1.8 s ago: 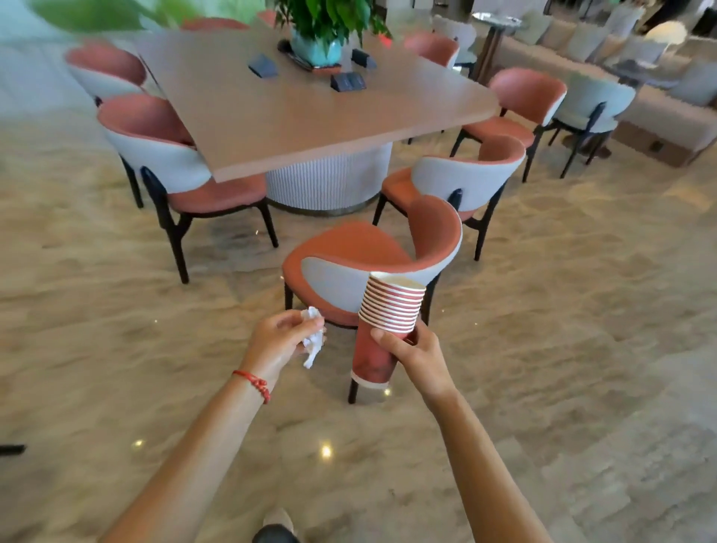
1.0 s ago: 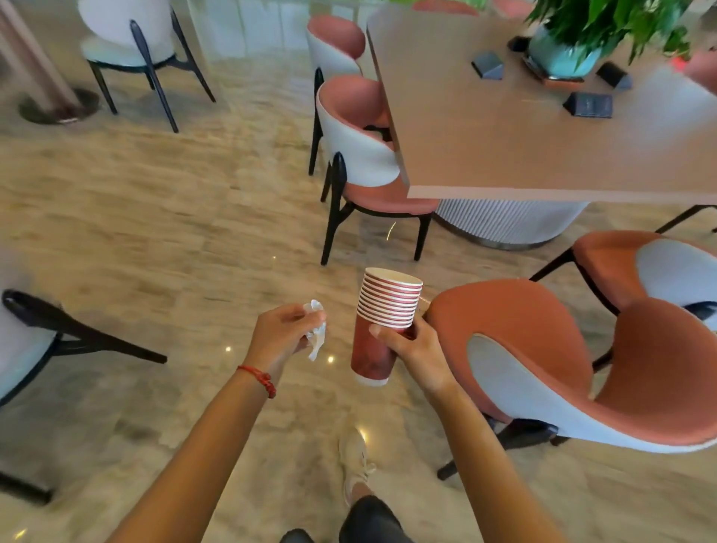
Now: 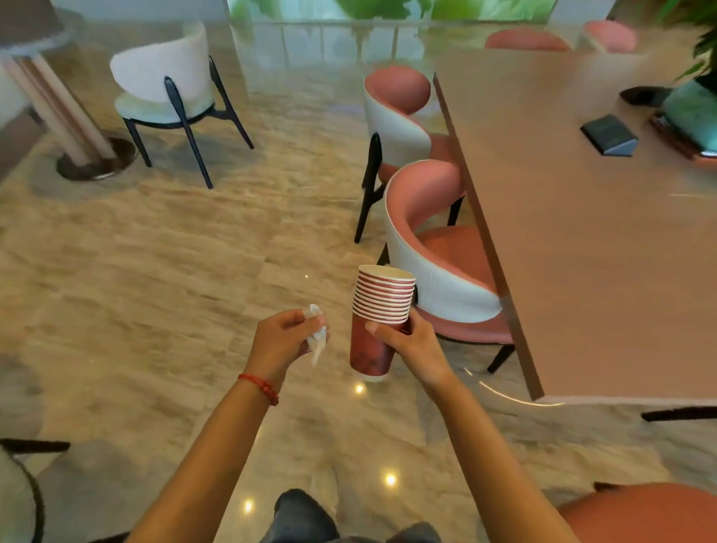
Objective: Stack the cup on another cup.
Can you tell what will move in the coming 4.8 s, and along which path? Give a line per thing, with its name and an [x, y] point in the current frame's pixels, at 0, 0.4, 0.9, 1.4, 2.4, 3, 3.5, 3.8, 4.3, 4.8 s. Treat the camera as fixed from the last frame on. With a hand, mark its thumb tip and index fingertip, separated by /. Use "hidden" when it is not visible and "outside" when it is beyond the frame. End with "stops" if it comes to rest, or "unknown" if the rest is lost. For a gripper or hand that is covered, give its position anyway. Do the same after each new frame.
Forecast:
stack of red paper cups: [380, 320] [353, 207] [339, 112] [324, 59] [355, 7] outside outside outside outside outside
crumpled white tissue: [317, 331] [304, 220] [301, 122] [292, 65] [336, 13] outside outside outside outside outside
left hand: [324, 316]/[326, 320] [308, 210]/[309, 214] [306, 117]/[307, 116] [295, 60]/[295, 62] [338, 12]/[339, 10] outside outside outside outside outside
right hand: [367, 326]/[374, 302] [344, 210]/[350, 196] [333, 114]/[338, 106] [317, 57]/[323, 56] [350, 6]/[355, 5] outside outside outside outside outside

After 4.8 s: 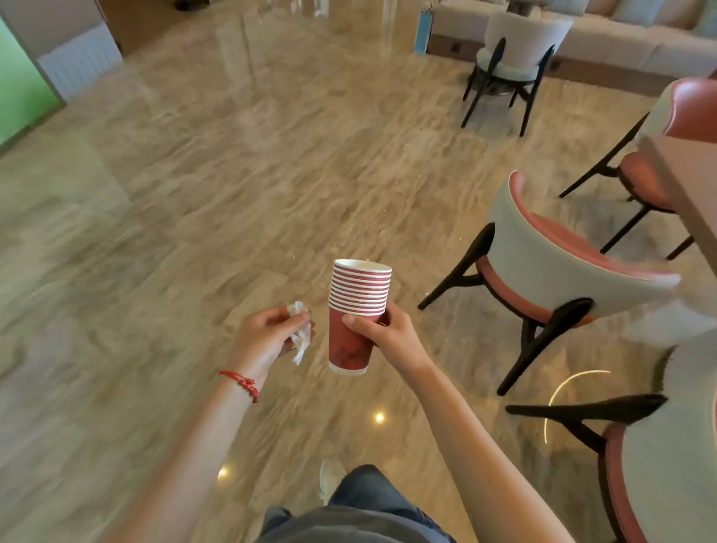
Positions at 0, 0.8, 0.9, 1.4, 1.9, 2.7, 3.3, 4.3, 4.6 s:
stack of red paper cups: [356, 315] [289, 119] [293, 110] [317, 54] [319, 22] outside outside outside outside
crumpled white tissue: [300, 330] [258, 124] [261, 114] [285, 58] [297, 24] outside outside outside outside
left hand: [309, 313]/[309, 317] [263, 118]/[262, 119] [267, 109]/[265, 110] [289, 56]/[287, 54] [300, 21]/[300, 21] outside outside outside outside
right hand: [344, 320]/[350, 303] [281, 120]/[288, 114] [285, 112]/[291, 105] [311, 54]/[316, 52] [314, 23]/[317, 20] outside outside outside outside

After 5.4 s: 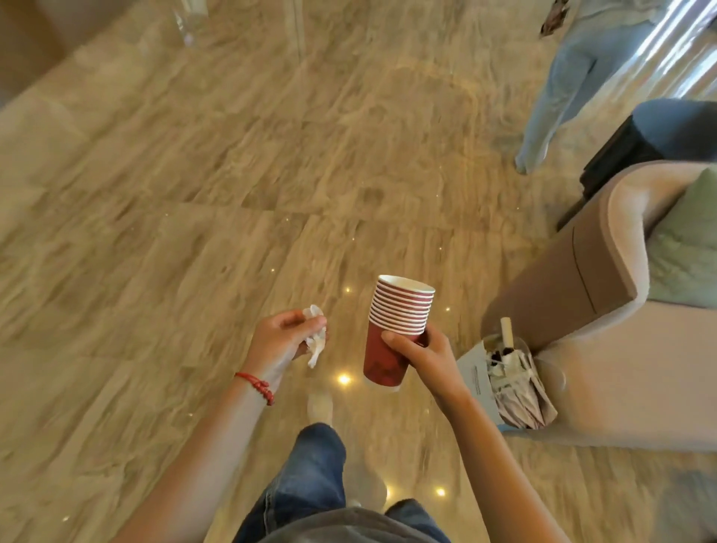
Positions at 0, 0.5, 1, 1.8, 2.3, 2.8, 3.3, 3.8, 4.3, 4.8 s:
stack of red paper cups: [395, 330] [391, 117] [416, 55] outside outside outside outside outside outside outside
crumpled white tissue: [316, 335] [337, 125] [376, 59] outside outside outside outside outside outside outside
left hand: [325, 318]/[324, 326] [343, 119]/[342, 120] [380, 52]/[379, 57] outside outside outside outside outside outside outside
right hand: [384, 336]/[392, 315] [381, 120]/[388, 115] [409, 56]/[414, 53] outside outside outside outside outside outside outside

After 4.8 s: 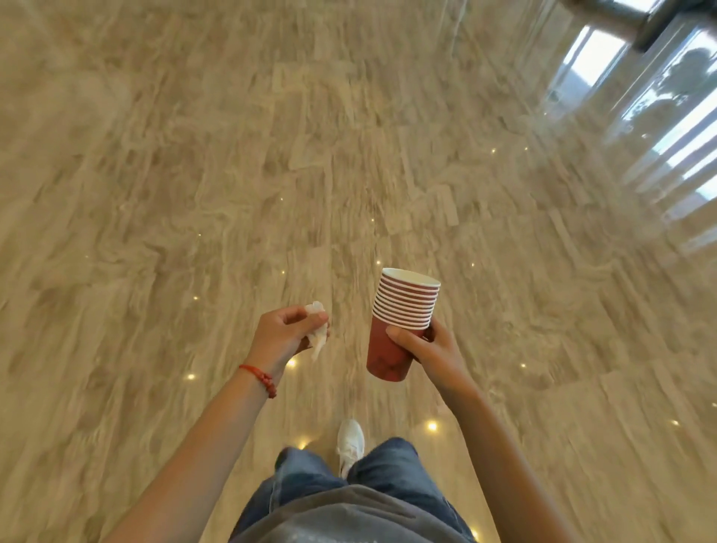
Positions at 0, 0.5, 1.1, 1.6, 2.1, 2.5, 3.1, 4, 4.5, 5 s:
stack of red paper cups: [399, 324] [367, 129] [360, 33] outside outside outside outside outside outside outside
crumpled white tissue: [317, 328] [317, 139] [325, 38] outside outside outside outside outside outside outside
left hand: [325, 314]/[324, 316] [322, 131]/[323, 132] [328, 33]/[328, 32] outside outside outside outside outside outside outside
right hand: [387, 332]/[393, 311] [358, 133]/[363, 123] [353, 34]/[357, 31] outside outside outside outside outside outside outside

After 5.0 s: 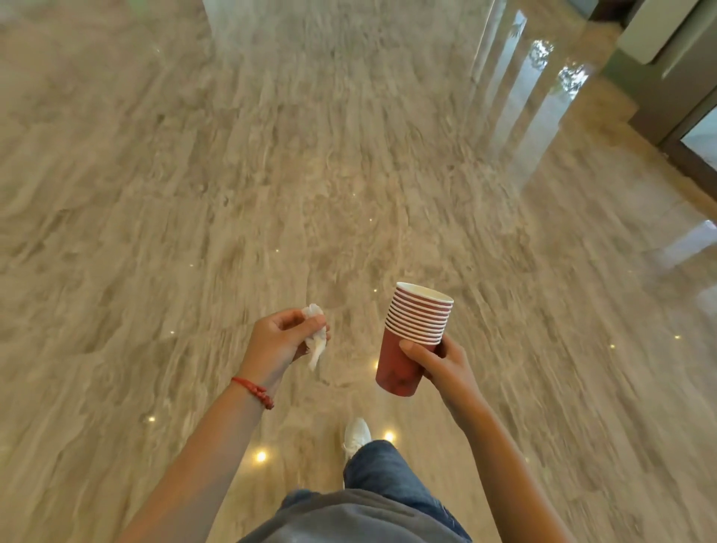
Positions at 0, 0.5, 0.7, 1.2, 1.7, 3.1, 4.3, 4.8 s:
stack of red paper cups: [411, 338] [402, 151] [395, 96] [412, 34] outside outside outside outside
crumpled white tissue: [316, 335] [339, 153] [341, 103] [374, 47] outside outside outside outside
left hand: [323, 319]/[323, 323] [345, 145]/[346, 147] [346, 96]/[346, 96] [378, 41]/[379, 43] outside outside outside outside
right hand: [400, 345]/[406, 327] [394, 152]/[399, 147] [388, 99]/[393, 93] [407, 30]/[410, 37] outside outside outside outside

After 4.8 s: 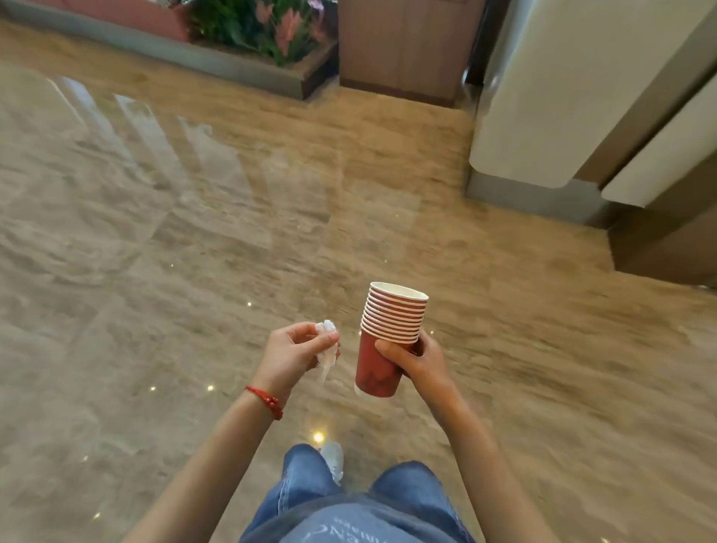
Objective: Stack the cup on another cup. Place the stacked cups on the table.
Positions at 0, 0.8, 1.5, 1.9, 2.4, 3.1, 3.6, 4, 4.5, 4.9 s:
stack of red paper cups: [389, 338] [428, 161] [431, 35] outside outside outside outside outside stops
crumpled white tissue: [327, 347] [384, 155] [392, 30] outside outside outside outside outside stops
left hand: [337, 334]/[337, 337] [391, 148]/[392, 150] [399, 22]/[398, 28] outside outside outside outside outside outside outside
right hand: [375, 345]/[385, 326] [419, 160]/[425, 156] [424, 34]/[429, 33] outside/[443, 2] outside outside outside outside stops

